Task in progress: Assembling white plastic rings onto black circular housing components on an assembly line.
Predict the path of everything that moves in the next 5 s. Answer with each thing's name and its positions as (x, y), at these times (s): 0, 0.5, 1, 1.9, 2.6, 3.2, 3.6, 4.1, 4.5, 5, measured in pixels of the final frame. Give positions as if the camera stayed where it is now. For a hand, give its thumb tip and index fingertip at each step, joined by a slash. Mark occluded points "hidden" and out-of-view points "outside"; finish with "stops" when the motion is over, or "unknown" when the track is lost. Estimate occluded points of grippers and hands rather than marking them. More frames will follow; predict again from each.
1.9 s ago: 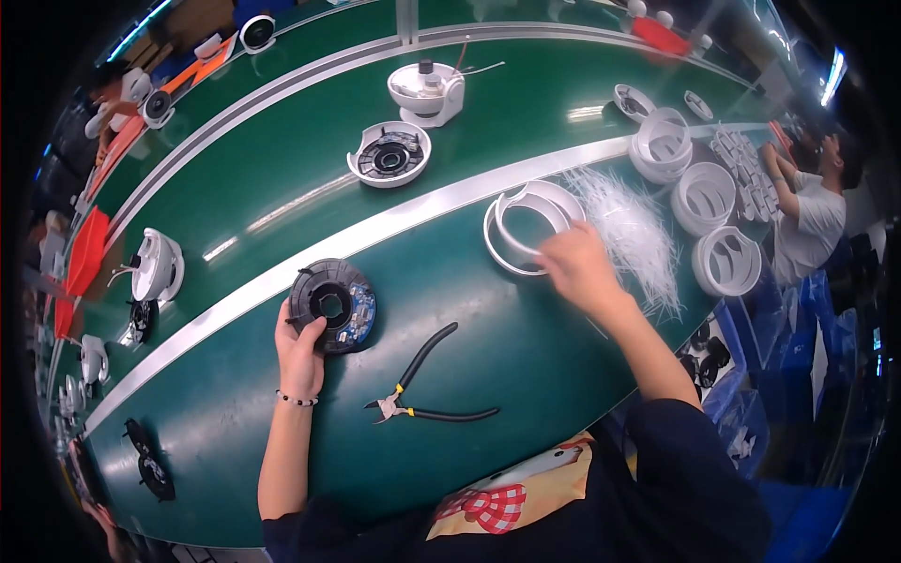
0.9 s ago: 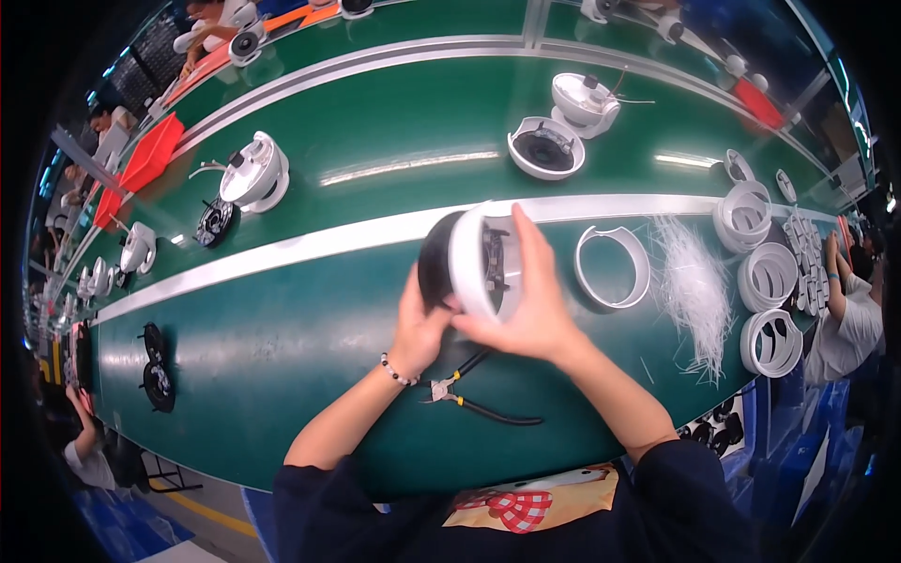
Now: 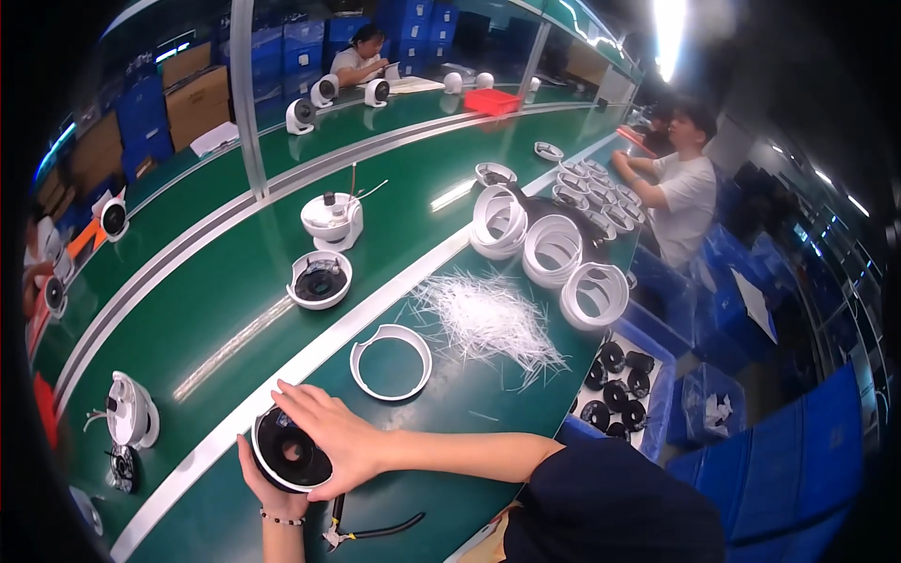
black round housing with circuit board: (293, 449) (276, 452) (252, 458) (222, 382) (201, 398) (181, 414) stops
black round housing with circuit board: (124, 469) (124, 469) (124, 469) (124, 469) (124, 469) (124, 469) (124, 469) (124, 469) (124, 469) (161, 462)
white plastic ring: (290, 452) (275, 454) (252, 458) (227, 378) (176, 417) stops
white plastic ring: (391, 363) (391, 363) (391, 363) (391, 363) (391, 363) (391, 363) (391, 363) (391, 363) (391, 363) (370, 400)
black and yellow cutting pliers: (349, 528) (349, 528) (349, 528) (349, 528) (165, 394) (125, 380) (129, 383) (119, 442) outside outside
left hand: (240, 434)/(275, 413) (233, 441)/(261, 412) (213, 436)/(268, 399) (209, 363)/(216, 347) (132, 413)/(129, 413) (120, 413)/(121, 414) (122, 415)/(126, 416) (150, 437)/(147, 429) (198, 432)/(192, 402) (159, 460)/(135, 439)
right hand: (321, 489)/(281, 390) (310, 493)/(266, 388) (305, 491)/(255, 379) outside/(301, 519) (185, 411)/(144, 386) (130, 370)/(116, 370) (132, 377)/(121, 376) (162, 489)/(107, 455) outside (295, 518)/(289, 511)

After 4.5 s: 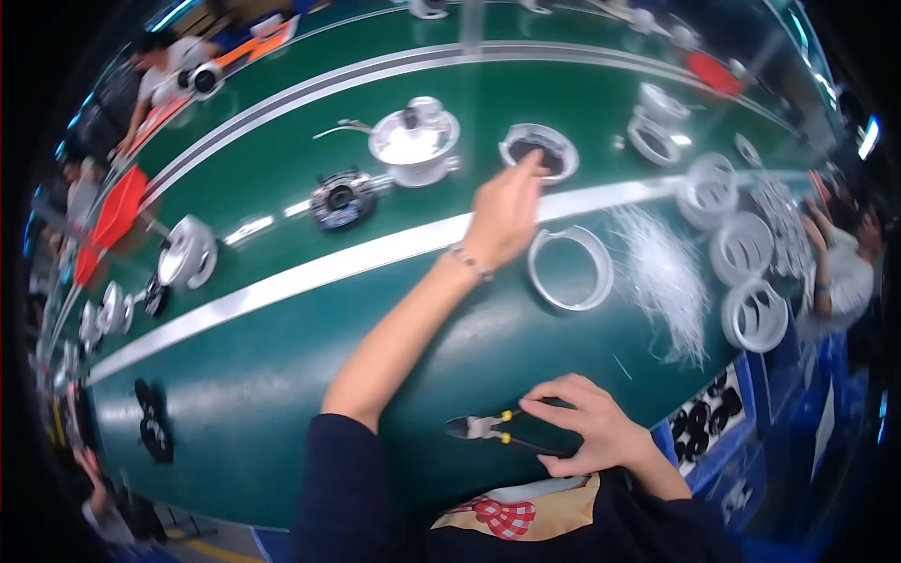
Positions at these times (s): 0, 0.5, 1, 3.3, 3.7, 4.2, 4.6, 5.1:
black round housing with circuit board: (342, 200) (372, 215) (319, 290) (289, 363) (289, 300) (291, 210) (286, 216) (286, 216)
white plastic ring: (570, 269) (551, 288) (463, 315) (277, 368) (284, 303) (291, 210) (287, 216) (287, 216)
black and yellow cutting pliers: (505, 426) (481, 420) (481, 420) (481, 420) (481, 420) (390, 446) (257, 153) (231, 168)
left hand: (530, 181)/(534, 155) (357, 218)/(324, 193) (315, 306)/(311, 264) (239, 324)/(293, 313) (257, 271)/(286, 262) (267, 224)/(259, 202) (187, 243)/(188, 228) (190, 232)/(192, 229)
right hand: (548, 450)/(525, 409) (539, 310)/(545, 299) (484, 349)/(464, 255) (300, 409)/(290, 295) (292, 379)/(298, 283) (389, 476)/(366, 432) (228, 202)/(193, 167) (219, 181)/(207, 159)

